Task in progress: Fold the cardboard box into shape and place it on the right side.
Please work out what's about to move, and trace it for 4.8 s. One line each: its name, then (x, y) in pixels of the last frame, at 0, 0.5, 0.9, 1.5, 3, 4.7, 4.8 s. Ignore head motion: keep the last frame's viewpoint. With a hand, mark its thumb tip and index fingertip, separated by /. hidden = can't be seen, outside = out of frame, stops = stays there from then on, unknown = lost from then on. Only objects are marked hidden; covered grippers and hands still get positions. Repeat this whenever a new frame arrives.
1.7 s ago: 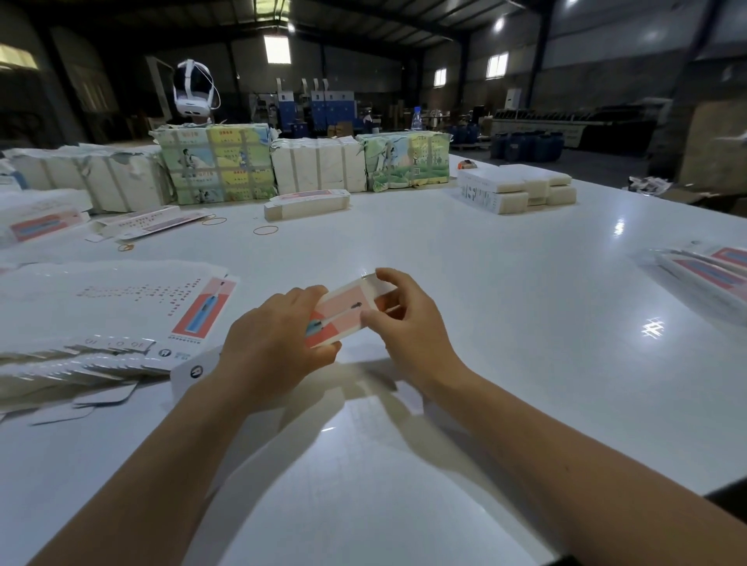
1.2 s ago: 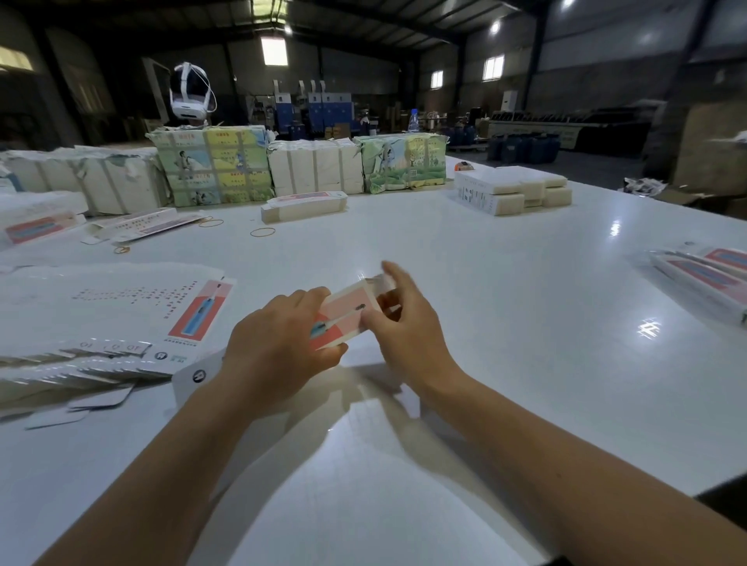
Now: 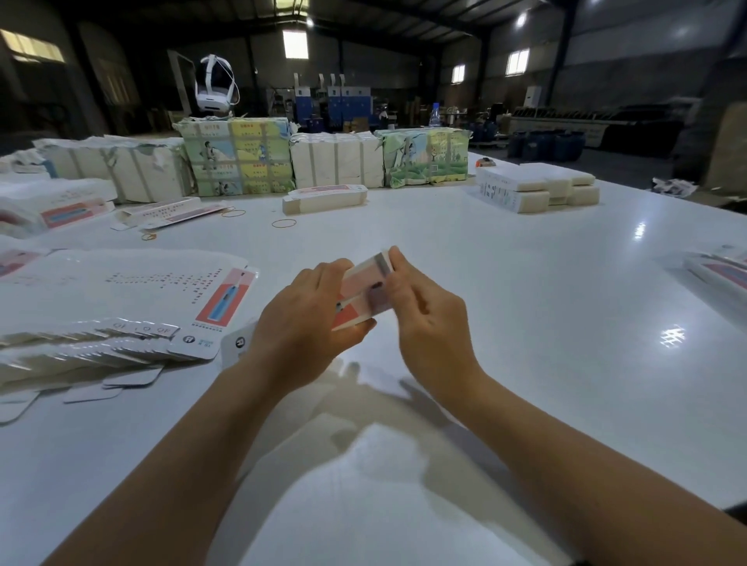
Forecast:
white and pink toothbrush box: (317, 310) (319, 304) (317, 304) (308, 311) (309, 319) (701, 288) (701, 288)
left hand: (372, 314)/(351, 263) (365, 321)/(347, 262) (362, 324)/(348, 264) (357, 327)/(343, 272) (368, 317)/(340, 268) unknown
right hand: (389, 271)/(381, 247) (404, 266)/(397, 240) (413, 268)/(396, 245) (402, 270)/(394, 275) (401, 276)/(392, 272) unknown

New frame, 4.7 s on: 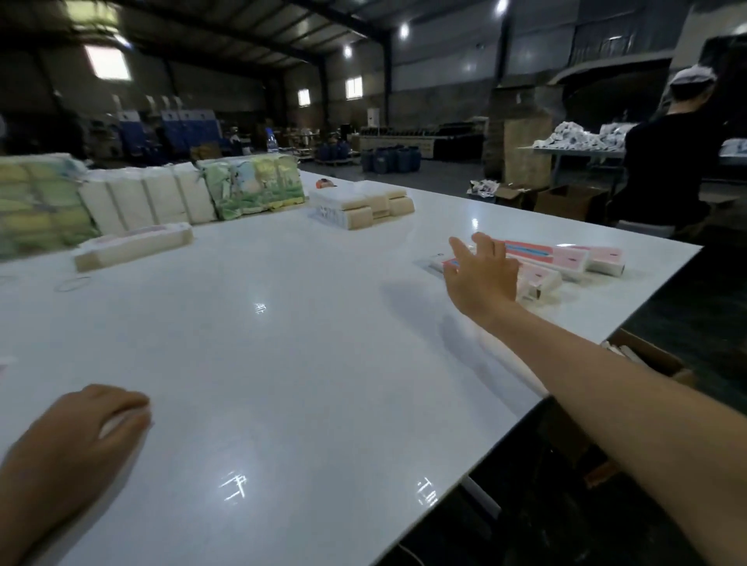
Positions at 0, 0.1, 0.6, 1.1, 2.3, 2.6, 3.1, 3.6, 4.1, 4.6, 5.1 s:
white and pink toothbrush box: outside outside outside outside (95, 433) (95, 424) (69, 422) (50, 430) (63, 423) (82, 411) (50, 406)

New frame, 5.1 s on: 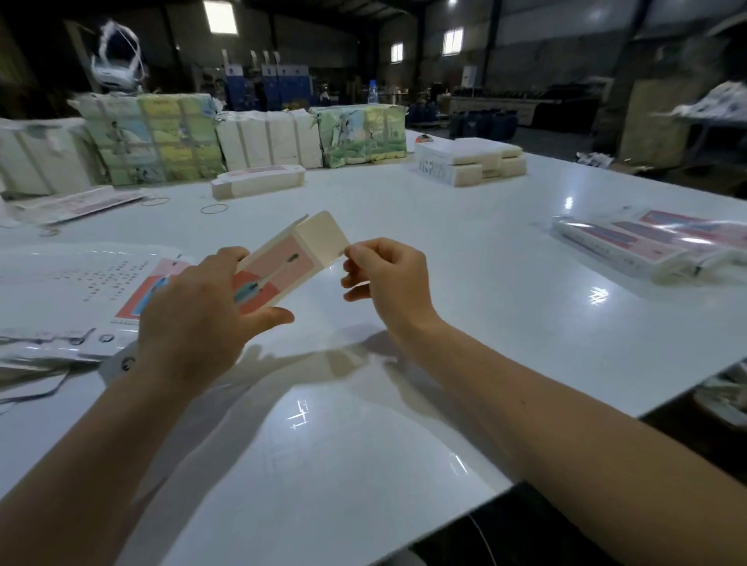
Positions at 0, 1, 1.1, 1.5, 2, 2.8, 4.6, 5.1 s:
white and pink toothbrush box: (236, 294) (247, 314) (249, 315) (245, 316) (221, 320) (224, 318) (234, 323) (633, 179)
left hand: (292, 310)/(248, 257) (314, 321)/(277, 279) (316, 320)/(280, 277) (312, 317)/(278, 275) (310, 308)/(271, 279) (301, 323)/(266, 271) (304, 332)/(272, 281) unknown
right hand: (354, 251)/(343, 260) (332, 266)/(310, 266) (334, 264)/(311, 267) (322, 264)/(343, 254) (325, 253)/(316, 282) (343, 267)/(332, 273) (304, 326)/(279, 262) (606, 193)/(624, 172)

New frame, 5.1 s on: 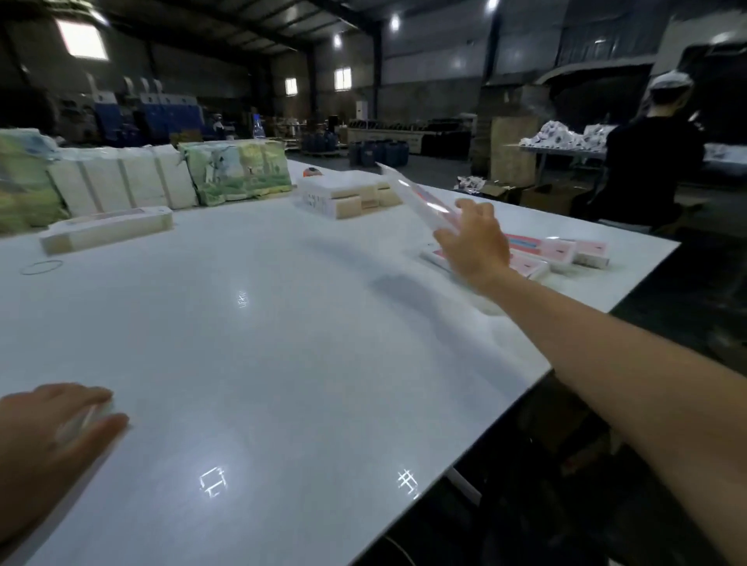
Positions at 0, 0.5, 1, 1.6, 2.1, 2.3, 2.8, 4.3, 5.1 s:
white and pink toothbrush box: (449, 217) (491, 247) (380, 293) stops
white and pink toothbrush box: outside outside outside outside outside outside (27, 422) outside outside
right hand: (443, 226)/(455, 206) (479, 243)/(488, 224) (137, 378)/(136, 368) (133, 385)/(132, 388) (135, 385)/(134, 389) (135, 385)/(127, 386) (158, 357)/(131, 366) (138, 372)/(117, 364) (147, 357)/(140, 361)

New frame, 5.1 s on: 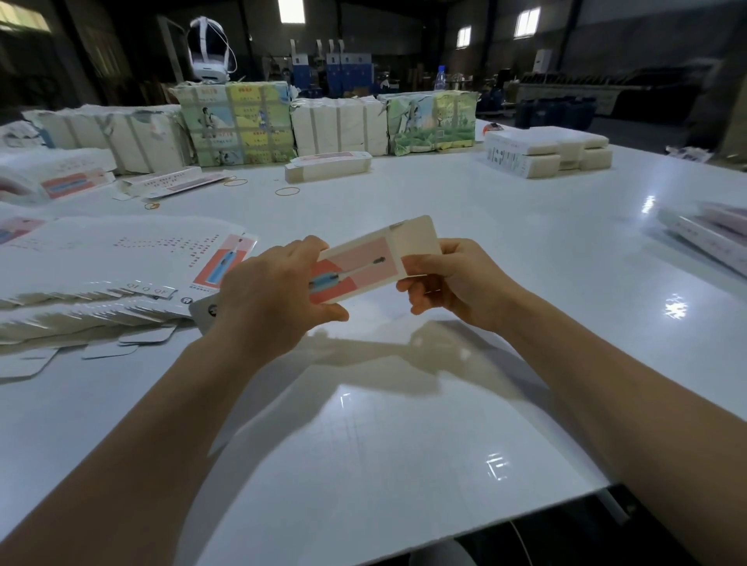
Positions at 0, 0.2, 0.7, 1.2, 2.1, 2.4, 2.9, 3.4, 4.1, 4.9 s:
white and pink toothbrush box: (315, 280) (310, 275) (333, 281) (350, 282) (349, 282) (348, 287) (323, 297) (330, 290) (330, 298) (304, 307)
left hand: (349, 308)/(321, 247) (346, 300)/(313, 240) (365, 300)/(329, 244) (376, 307)/(340, 247) (375, 305)/(336, 245) (379, 311)/(345, 250) (384, 300)/(341, 244) (385, 301)/(340, 251) (386, 301)/(335, 259) (340, 324)/(324, 281)
right hand: (402, 265)/(393, 267) (413, 241)/(409, 241) (407, 246)/(394, 228) (413, 252)/(416, 209) (405, 239)/(440, 197) (401, 250)/(403, 238) (397, 235)/(382, 249) (400, 234)/(403, 246) (400, 241)/(390, 235) (368, 323)/(339, 236)

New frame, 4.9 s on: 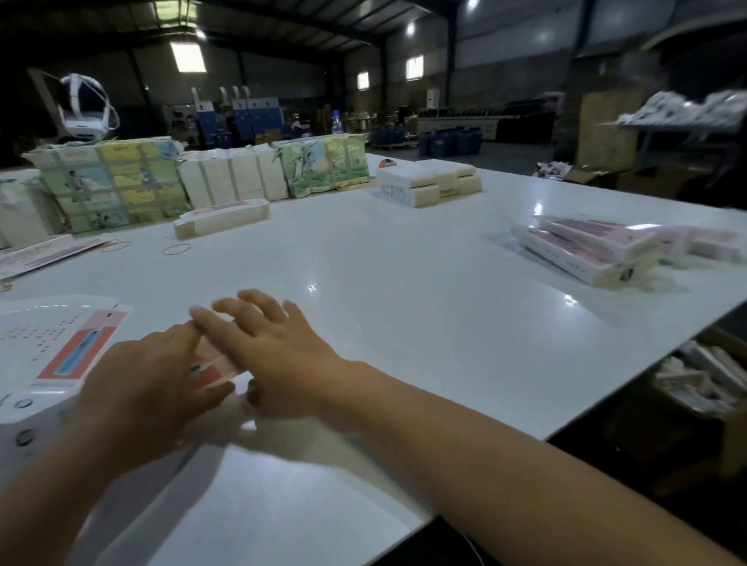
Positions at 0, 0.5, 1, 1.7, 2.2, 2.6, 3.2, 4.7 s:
white and pink toothbrush box: (146, 391) (501, 179) (573, 218) stops
white and pink toothbrush box: (64, 354) hidden hidden (64, 340) (79, 334) (196, 317) (239, 340) (189, 353)
right hand: (249, 383)/(202, 301) (512, 198)/(510, 171) (513, 210)/(516, 185) (267, 361)/(265, 361) (272, 362)/(267, 367) (282, 332)/(267, 325) (314, 296)/(297, 303) (297, 307)/(286, 309)

